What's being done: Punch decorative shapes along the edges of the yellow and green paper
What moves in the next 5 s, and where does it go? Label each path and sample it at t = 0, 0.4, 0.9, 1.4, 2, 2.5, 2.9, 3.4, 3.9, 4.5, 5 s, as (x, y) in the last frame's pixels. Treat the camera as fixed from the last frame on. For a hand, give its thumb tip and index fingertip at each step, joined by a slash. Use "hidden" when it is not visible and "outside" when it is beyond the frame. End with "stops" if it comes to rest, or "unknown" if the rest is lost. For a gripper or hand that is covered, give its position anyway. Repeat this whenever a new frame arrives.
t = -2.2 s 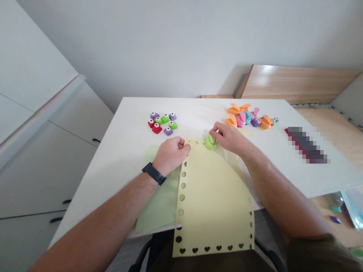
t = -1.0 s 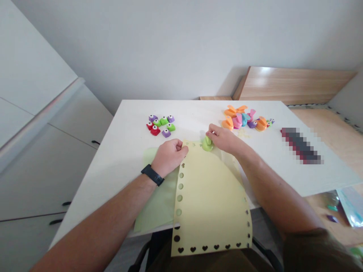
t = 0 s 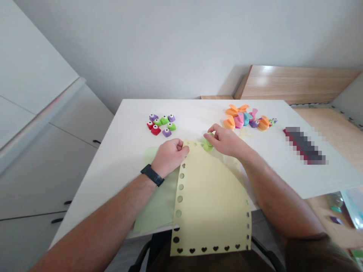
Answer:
light green lever craft punch: (208, 143) (209, 137) (211, 128) stops
left hand: (188, 148)/(187, 151) (188, 148)/(186, 151) (188, 149)/(186, 152) (188, 150)/(184, 155) (189, 153)/(186, 159) stops
right hand: (207, 135)/(210, 135) (211, 135)/(211, 130) (215, 126)/(215, 118) (214, 126)/(216, 117) (212, 143)/(210, 143) (213, 149)/(209, 151) (214, 147)/(211, 150) (212, 149)/(211, 148) (214, 147)/(212, 149) (212, 147)/(211, 149) (227, 139)/(226, 140)

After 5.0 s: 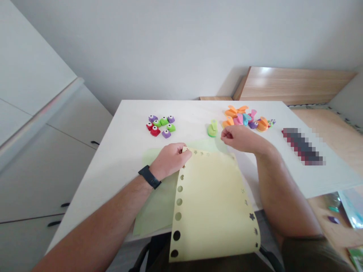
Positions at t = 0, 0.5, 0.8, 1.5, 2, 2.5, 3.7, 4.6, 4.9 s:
yellow paper sheet with punched edges: (212, 200) (212, 198) (212, 195) (212, 191) (212, 191) (212, 191) (211, 189) (211, 186) (209, 179)
left hand: (189, 153)/(187, 160) (189, 152)/(186, 159) (187, 151)/(184, 157) (184, 147)/(181, 151) (185, 143)/(182, 148) (185, 143)/(182, 148) (183, 142)/(180, 149) stops
right hand: (226, 140)/(225, 141) (238, 132)/(241, 136) (229, 127)/(233, 133) (215, 128)/(218, 127) (215, 128)/(217, 128) (216, 128)/(217, 129) (216, 128)/(218, 128) (217, 128)/(218, 127) (215, 131)/(217, 127)

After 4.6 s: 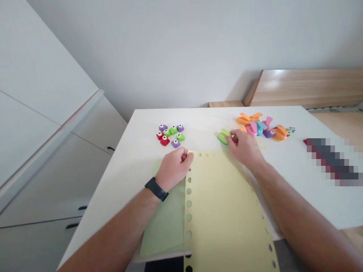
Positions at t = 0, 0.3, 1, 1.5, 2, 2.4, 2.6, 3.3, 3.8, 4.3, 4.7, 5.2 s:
yellow paper sheet with punched edges: (223, 206) (221, 197) (222, 204) (223, 210) (222, 210) (222, 209) (222, 209) (222, 210) (222, 211) (222, 212) (224, 213) (221, 216)
light green lever craft punch: (223, 137) (224, 135) (230, 129) (230, 130) (230, 131) (230, 131) (230, 132) (230, 133) (231, 133) (232, 132) (232, 132) (231, 129)
right hand: (228, 138)/(230, 137) (226, 141)/(229, 136) (234, 134)/(237, 129) (234, 133)/(240, 130) (235, 133)/(240, 129) (238, 132)/(241, 129) (237, 133)/(240, 130) (234, 135)/(237, 131) (231, 138)/(229, 131) (229, 138)/(229, 132) (228, 138)/(228, 132) (214, 145)/(213, 137)

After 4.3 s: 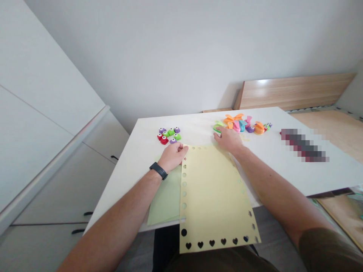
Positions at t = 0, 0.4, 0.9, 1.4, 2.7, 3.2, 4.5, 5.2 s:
yellow paper sheet with punched edges: (214, 191) (215, 190) (212, 192) (209, 193) (208, 186) stops
small purple craft punch: (173, 141) (173, 141) (173, 141) (172, 142) (204, 139) (204, 139) stops
left hand: (189, 148)/(187, 153) (188, 147)/(186, 153) (187, 147)/(186, 153) (186, 148)/(183, 154) (183, 144)/(182, 149) stops
right hand: (216, 134)/(216, 130) (215, 133)/(216, 129) (203, 138)/(203, 134) (172, 141)/(173, 139) (205, 139)/(207, 139) (204, 139)/(206, 139) (204, 139)/(207, 140) (204, 143)/(207, 142)

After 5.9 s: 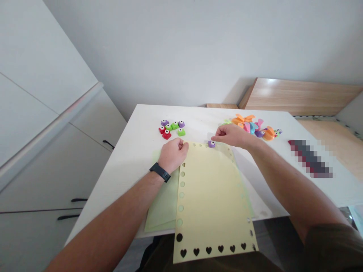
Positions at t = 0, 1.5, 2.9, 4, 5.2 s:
small purple craft punch: (212, 144) (211, 144) (213, 139) (237, 137) (236, 137)
right hand: (213, 139)/(220, 140) (209, 144)/(220, 146) (215, 137)/(216, 139) (242, 133)/(240, 138) (240, 137)/(237, 138)

